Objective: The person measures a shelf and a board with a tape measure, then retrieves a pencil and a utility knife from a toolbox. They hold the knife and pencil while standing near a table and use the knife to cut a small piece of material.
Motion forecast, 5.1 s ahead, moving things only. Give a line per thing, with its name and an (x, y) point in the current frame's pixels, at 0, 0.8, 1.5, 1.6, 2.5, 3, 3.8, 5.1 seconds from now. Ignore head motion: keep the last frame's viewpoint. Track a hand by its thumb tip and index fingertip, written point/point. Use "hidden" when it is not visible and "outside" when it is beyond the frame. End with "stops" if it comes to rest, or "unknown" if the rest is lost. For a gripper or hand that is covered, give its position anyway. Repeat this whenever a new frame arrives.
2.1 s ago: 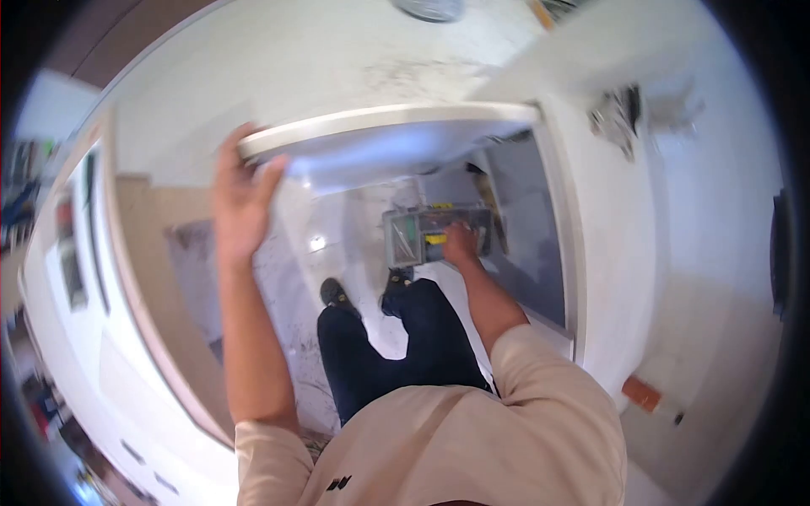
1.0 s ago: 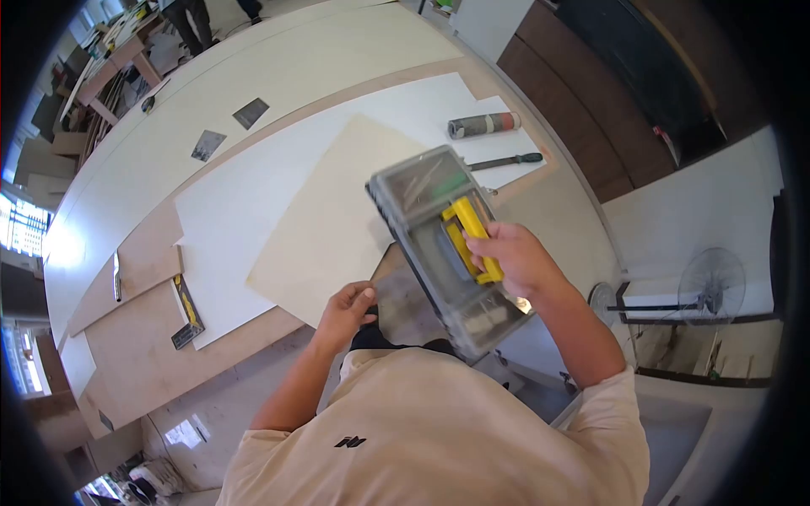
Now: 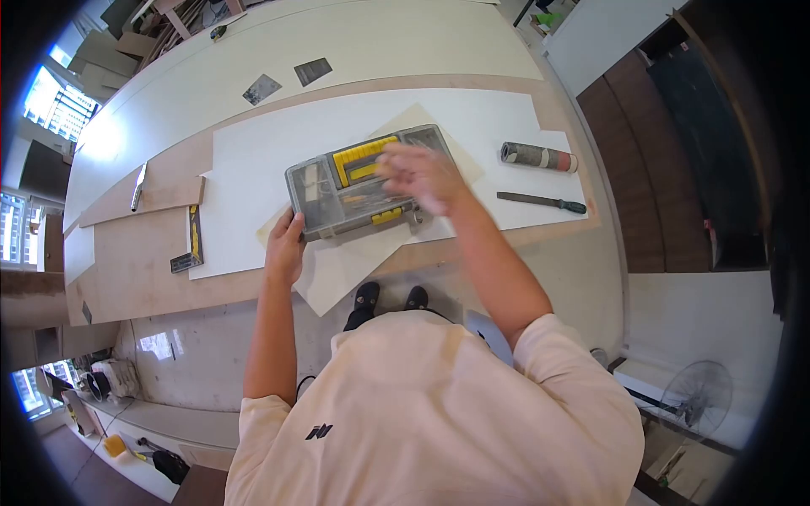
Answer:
short yellow pencil: hidden hidden hidden hidden hidden (398, 199) (393, 198) (424, 204)
left hand: (298, 213)/(304, 207) (330, 243)/(308, 220) (312, 224)/(323, 235) (313, 224)/(322, 235) (319, 240)/(306, 239) (282, 168)/(283, 149) (272, 157)/(274, 143) (276, 164)/(280, 151)
right hand: (405, 156)/(396, 151) (389, 217)/(390, 221) (448, 182)/(447, 196) (448, 182)/(447, 196) (451, 182)/(454, 190) (430, 176)/(431, 171) (401, 189)/(402, 185) (428, 187)/(422, 179)

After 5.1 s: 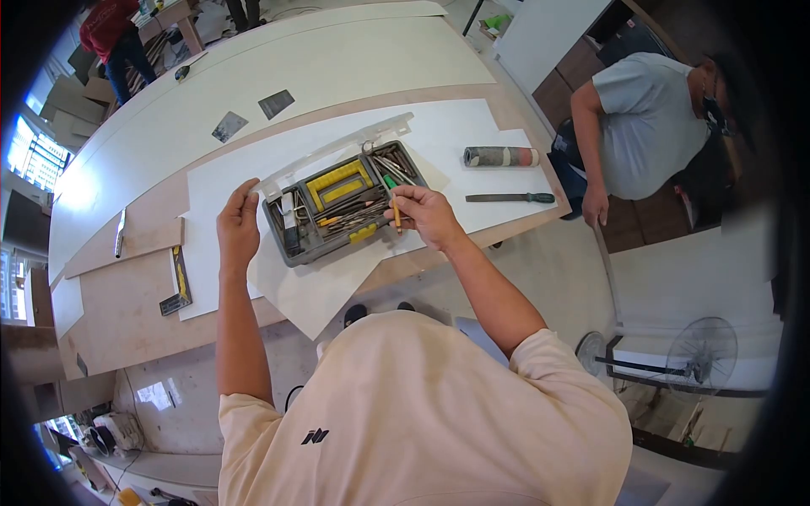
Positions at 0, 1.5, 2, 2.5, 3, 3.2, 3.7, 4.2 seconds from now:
gray toolbox with yellow handle: (344, 202) (347, 202) (346, 200) (343, 199) (345, 201) (347, 194) (346, 200) (439, 345)
short yellow pencil: (396, 215) (401, 222) (418, 271) (431, 311) (441, 342) (469, 398) hidden hidden
left hand: (254, 194)/(256, 181) (310, 262)/(293, 226) (310, 249)/(300, 231) (312, 240)/(271, 225) (360, 206)/(350, 178) (359, 190)/(341, 167) (361, 185)/(349, 187) (479, 395)/(469, 387)
right hand: (398, 199)/(392, 192) (392, 219)/(399, 214) (393, 225)/(397, 225) (420, 188)/(425, 200) (439, 337)/(439, 340) (466, 393)/(462, 395) (456, 468)/(453, 467) outside

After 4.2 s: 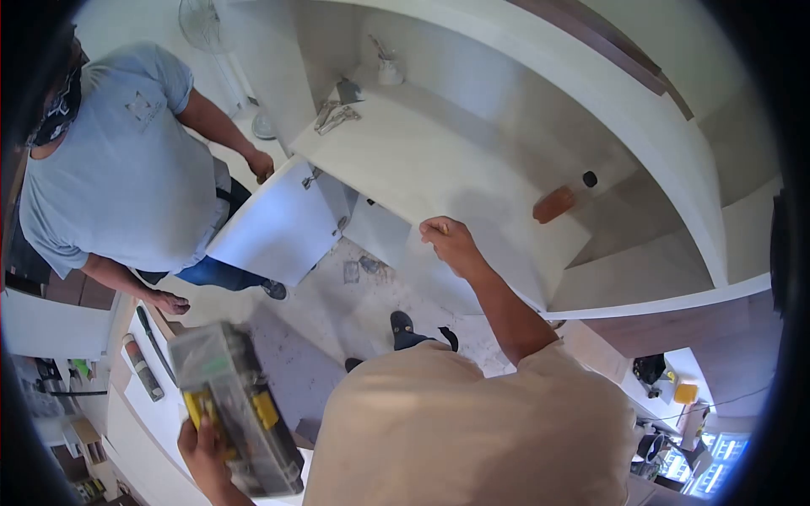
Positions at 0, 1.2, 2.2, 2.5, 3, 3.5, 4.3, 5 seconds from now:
gray toolbox with yellow handle: (235, 407) (457, 137) (452, 150) stops
short yellow pencil: hidden hidden hidden hidden (212, 292) (128, 307) (114, 316) (106, 322)
metal file with green handle: (154, 342) (154, 342) (154, 342) (154, 342) (154, 342) (154, 342) (175, 347) (193, 355)
left hand: (202, 418)/(209, 420) (480, 98)/(473, 93) (256, 372)/(257, 367) (241, 391)/(244, 388) (184, 364)/(187, 363) (160, 365)/(162, 363) (144, 332)/(152, 335) (138, 330)/(146, 335)
right hand: (424, 229)/(423, 232) (540, 281)/(535, 278) (367, 275)/(367, 273) (357, 262)/(362, 259) (210, 296)/(208, 299) (130, 311)/(131, 314) (114, 313)/(114, 320) (104, 320)/(110, 326)

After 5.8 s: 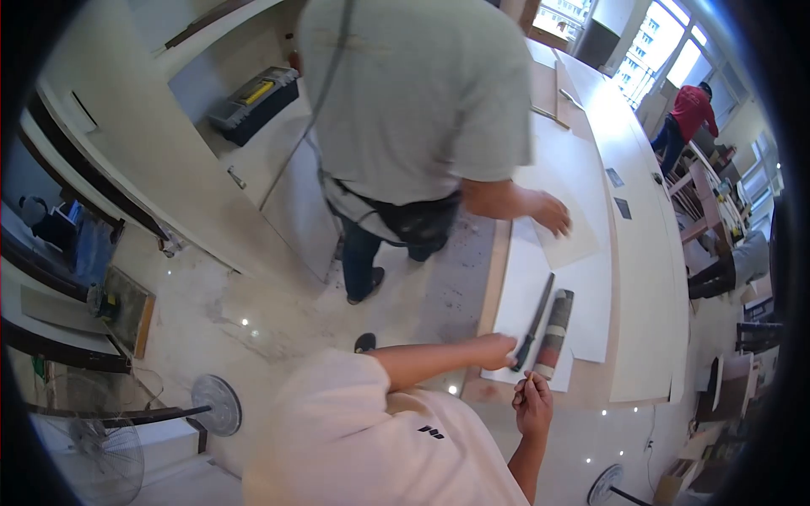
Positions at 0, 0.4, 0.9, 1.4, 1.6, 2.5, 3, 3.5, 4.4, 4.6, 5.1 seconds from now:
gray toolbox with yellow handle: (256, 105) (256, 105) (255, 106) (255, 102) (256, 103) (275, 107) (281, 111) (269, 113) stops
short yellow pencil: (528, 378) (458, 257) (370, 128) (319, 65) (302, 59) (323, 71) (293, 102) (265, 137) (307, 63) (310, 63) hidden
metal file with green handle: (534, 323) (544, 306) stops
left hand: (508, 361)/(504, 349) (293, 148)/(298, 149) (216, 123)/(220, 134) (225, 114)/(229, 127) (223, 114)/(228, 129) (228, 97)/(231, 103) (268, 72)/(270, 79) (254, 74)/(247, 80) (251, 117)/(253, 127) (249, 116)/(253, 126) (257, 114)/(271, 120)
right hand: (529, 382)/(526, 373) (430, 290)/(424, 294) (417, 162)/(413, 172) (311, 63)/(315, 73) (293, 58)/(301, 66) (308, 68)/(314, 82) (295, 109)/(291, 119) (255, 137)/(261, 145) (297, 61)/(299, 71) (299, 63)/(302, 72) (299, 67)/(305, 77)

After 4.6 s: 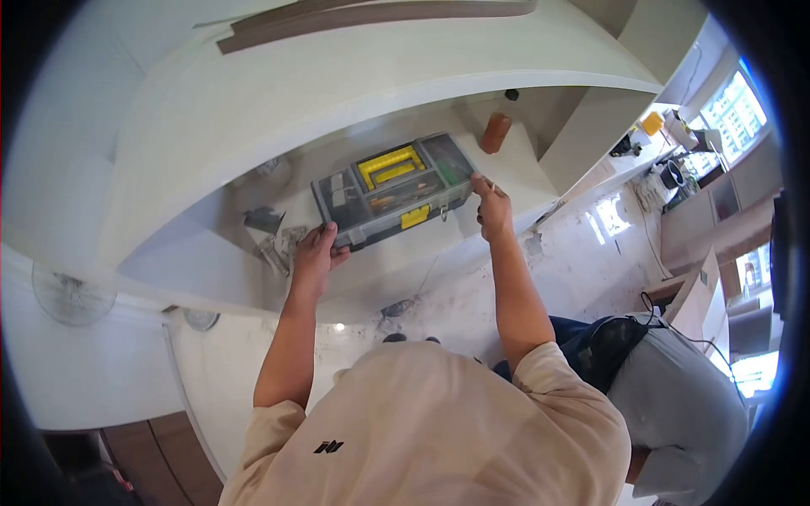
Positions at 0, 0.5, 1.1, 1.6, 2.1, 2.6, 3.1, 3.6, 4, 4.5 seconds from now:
short yellow pencil: (491, 186) hidden hidden (466, 104) (468, 102) (488, 196) (499, 300) (510, 384) hidden hidden
white blade case: hidden hidden (334, 190) (339, 190) (329, 182) (384, 254) (487, 283) (511, 366) outside outside
black blade case cap: hidden hidden hidden hidden hidden (375, 294) (454, 294) (470, 357) hidden hidden
left hand: (331, 224)/(336, 231) (342, 232)/(363, 243) (339, 226)/(334, 234) (349, 214)/(332, 217) (326, 209)/(315, 215) (368, 286)/(377, 286) (446, 288)/(455, 288) (481, 366)/(481, 370) (484, 505)/(476, 503) outside
right hand: (476, 175)/(472, 185) (471, 181)/(467, 201) (466, 132)/(463, 148) (447, 97)/(448, 111) (447, 97)/(451, 111) (480, 223)/(474, 230) (488, 284)/(482, 271) (509, 369)/(507, 352) outside/(496, 498) outside

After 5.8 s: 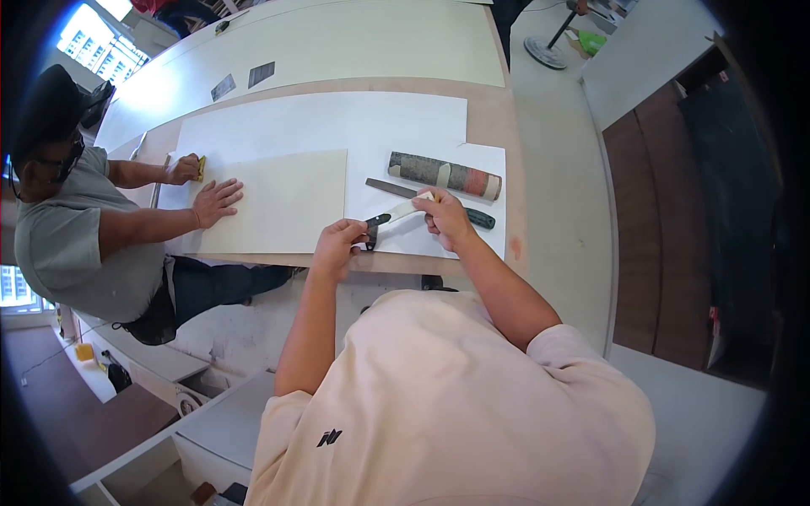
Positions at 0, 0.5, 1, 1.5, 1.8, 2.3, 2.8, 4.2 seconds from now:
white blade case: (409, 207) (398, 234) hidden hidden hidden hidden hidden (396, 233)
stack of dark utility blades: (377, 221) (340, 232) (356, 238) (361, 232) (360, 230) (358, 232) (364, 234) (348, 234)
single dark utility blade: hidden hidden hidden hidden hidden (370, 234) (374, 227) (433, 176)
left hand: (364, 224)/(364, 228) (320, 238)/(320, 241) (347, 235)/(343, 226) (351, 232)/(350, 219) (357, 230)/(348, 218) (355, 229)/(346, 219) (352, 228)/(342, 219) (334, 236)/(321, 231)
right hand: (415, 200)/(419, 199) (413, 222)/(417, 218) (365, 249)/(371, 242) (367, 241)/(375, 243) (366, 236)/(374, 240) (366, 235)/(373, 236) (372, 226)/(374, 229) (434, 174)/(437, 178)

